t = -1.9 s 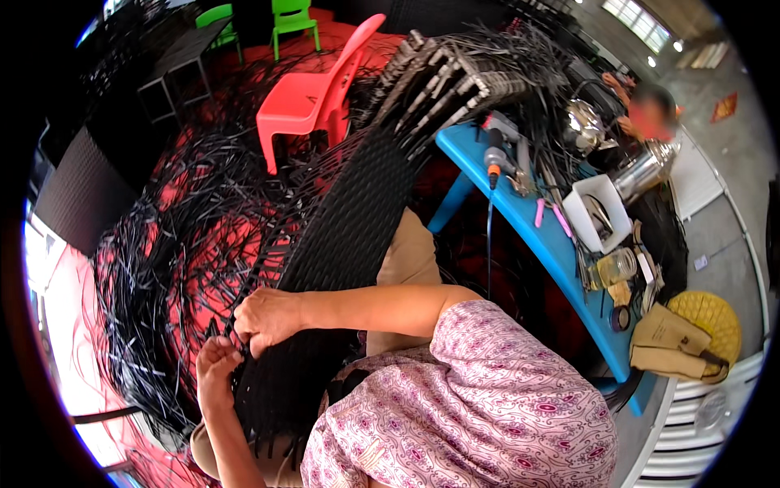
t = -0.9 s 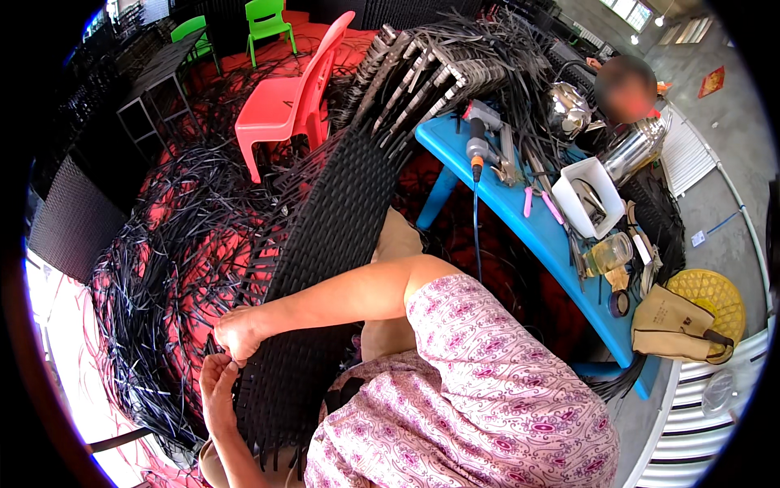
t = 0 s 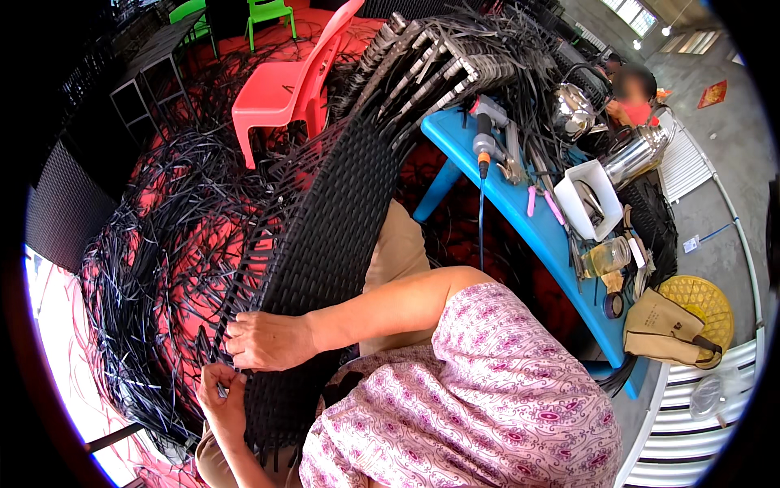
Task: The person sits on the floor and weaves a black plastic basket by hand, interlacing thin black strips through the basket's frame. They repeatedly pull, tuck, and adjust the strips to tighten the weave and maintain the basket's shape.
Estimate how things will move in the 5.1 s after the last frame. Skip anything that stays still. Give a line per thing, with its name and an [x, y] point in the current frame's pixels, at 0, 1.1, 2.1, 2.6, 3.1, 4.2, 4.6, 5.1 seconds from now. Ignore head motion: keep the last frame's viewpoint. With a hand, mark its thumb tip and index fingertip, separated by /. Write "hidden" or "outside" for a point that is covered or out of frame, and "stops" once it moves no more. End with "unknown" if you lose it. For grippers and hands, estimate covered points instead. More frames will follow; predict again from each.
black woven basket frame: [314, 250] [271, 364] [269, 363] [262, 368] [262, 364] [277, 351] [274, 356] [278, 347]
left hand: [240, 381]/[230, 379] [212, 424]/[204, 418] [209, 418]/[204, 409] [234, 438]/[223, 431] [250, 443]/[235, 435] [243, 443]/[224, 433] stops
right hand: [255, 372]/[255, 361] [254, 381]/[243, 372] [252, 404]/[240, 383] [252, 406]/[241, 392] [263, 396]/[239, 391] [273, 388]/[253, 382] [275, 351]/[260, 339] [279, 345]/[265, 336]

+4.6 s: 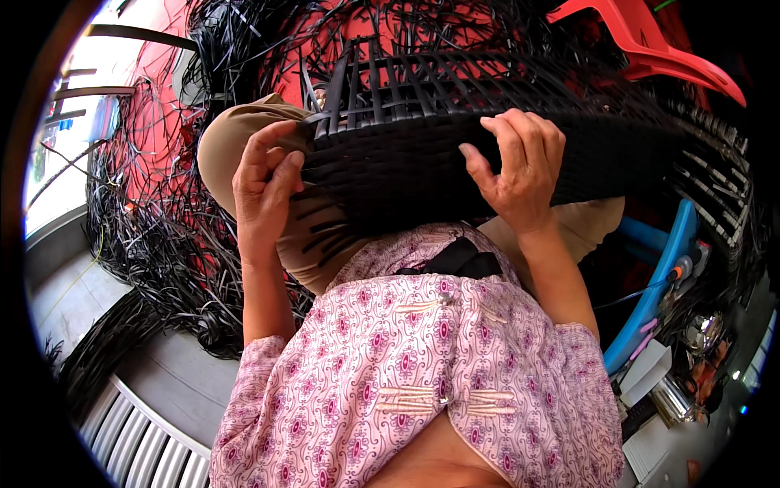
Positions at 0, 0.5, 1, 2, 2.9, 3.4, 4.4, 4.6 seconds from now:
black woven basket frame: [475, 146] [487, 145] [489, 150] [524, 148] [521, 145] [525, 143] [490, 147] [489, 141]
left hand: [299, 156]/[293, 125] [292, 157]/[284, 126] [288, 157]/[280, 124] [277, 154]/[268, 126] [283, 150]/[275, 122] [282, 149]/[274, 121] [280, 147]/[269, 125] [283, 127]/[292, 115]
right hand: [474, 143]/[490, 121] [486, 145]/[498, 126] [516, 136]/[525, 128] [568, 128]/[580, 127] [608, 132]/[613, 123] [612, 145]/[616, 143] [667, 150]/[677, 161] [666, 146]/[667, 153]

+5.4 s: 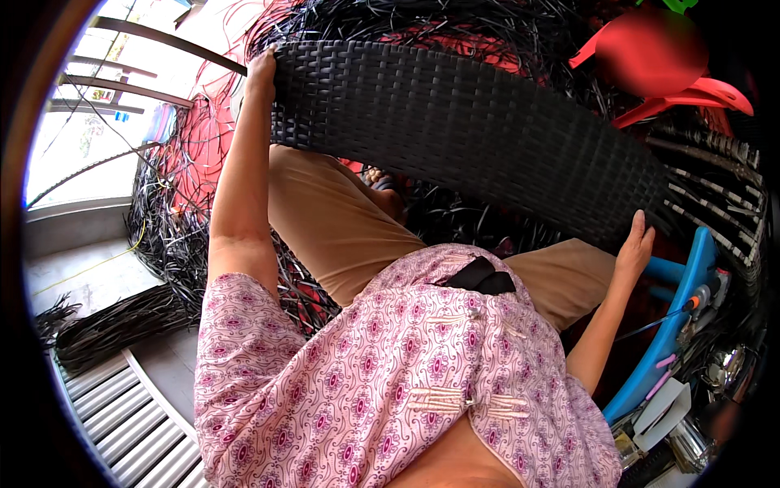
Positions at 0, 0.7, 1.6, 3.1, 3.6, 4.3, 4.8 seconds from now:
black woven basket frame: [481, 124] [465, 121] [514, 147] [552, 185] [552, 180] stops
left hand: [282, 42]/[278, 50] [447, 72]/[457, 40] [445, 76]/[451, 50] [576, 114]/[562, 101] [567, 111]/[555, 100] [573, 114]/[562, 100] [575, 117]/[564, 103]
right hand: [639, 211]/[644, 218] [481, 105]/[492, 70] [471, 111]/[484, 86] [596, 160]/[626, 155] stops

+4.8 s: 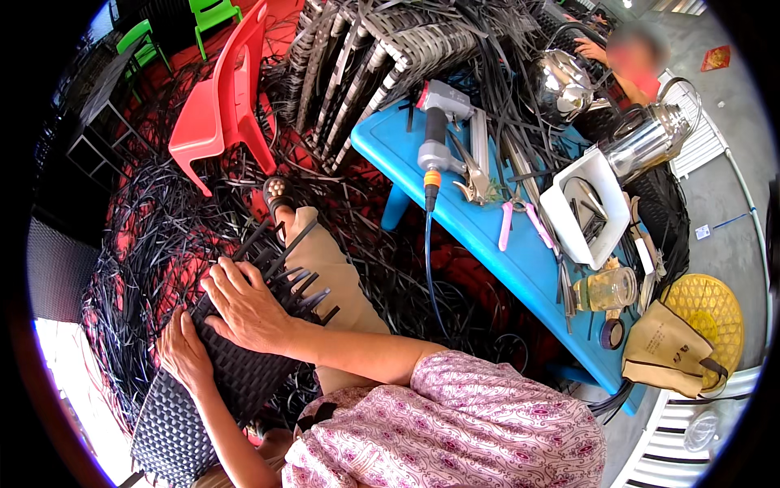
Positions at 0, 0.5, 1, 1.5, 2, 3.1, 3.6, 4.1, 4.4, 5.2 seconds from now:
black woven basket frame: [222, 372] [213, 368] [216, 377] [218, 366] [222, 368] [218, 416] [215, 415] [235, 382] [238, 355] [238, 343]
left hand: [184, 317]/[179, 311] [95, 359]/[89, 343] [190, 295]/[189, 292] [178, 297]/[180, 301] [180, 291]/[187, 296] [155, 314]/[162, 317] [152, 315]/[161, 318] [175, 304]/[179, 306] [181, 298]/[180, 289] [174, 346]/[180, 330]
right hand: [212, 322]/[212, 277] [212, 322]/[210, 278] [216, 322]/[213, 278] [298, 274]/[305, 242] [456, 255]/[453, 251] [437, 245]/[442, 242] [437, 250]/[439, 247] [451, 268]/[449, 270] [408, 313]/[391, 303] unknown

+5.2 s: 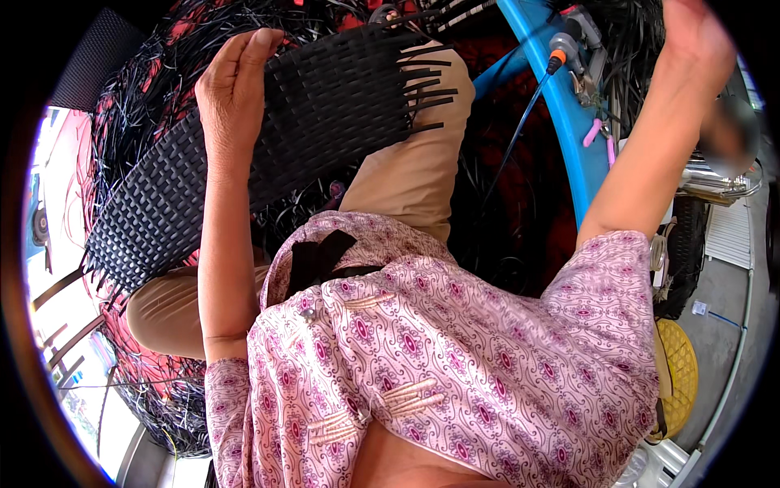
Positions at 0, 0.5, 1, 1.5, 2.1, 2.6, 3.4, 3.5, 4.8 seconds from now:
black woven basket frame: [262, 140] [242, 154] stops
long black plastic strip: hidden hidden [265, 98] [213, 183] [237, 151] [206, 178] [244, 142] stops
left hand: [255, 37]/[265, 34] [231, 110]/[243, 109] [191, 104]/[212, 72] [150, 195]/[168, 172] [104, 254]/[93, 248] [96, 255]/[97, 259] [89, 264]/[88, 259] stops

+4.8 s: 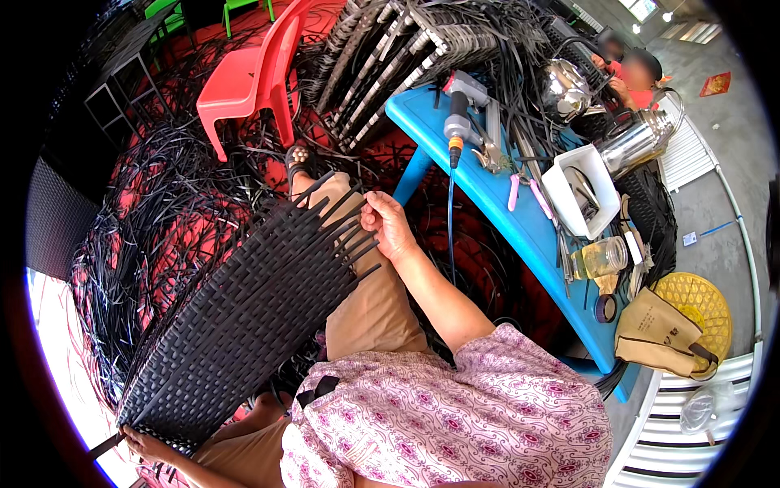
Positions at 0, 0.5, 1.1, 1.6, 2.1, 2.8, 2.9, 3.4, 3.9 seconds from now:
long black plastic strip: [239, 317] [240, 317] [240, 318] [240, 317] [242, 316] [265, 325] [260, 330] [286, 351] [342, 201]
left hand: [126, 426]/[120, 426] [124, 425]/[120, 428] [125, 426]/[120, 427] [124, 425]/[120, 428] [124, 426]/[121, 425] [148, 428]/[148, 424] [157, 422]/[157, 418] [259, 354]/[260, 351] [238, 394]/[260, 380]
right hand: [373, 194]/[371, 200] [373, 195]/[371, 200] [374, 195]/[373, 201] [374, 195]/[373, 201] [377, 194]/[374, 202] [448, 179]/[443, 179] [438, 185]/[445, 182] [301, 364]/[284, 342] [286, 165]/[287, 175]

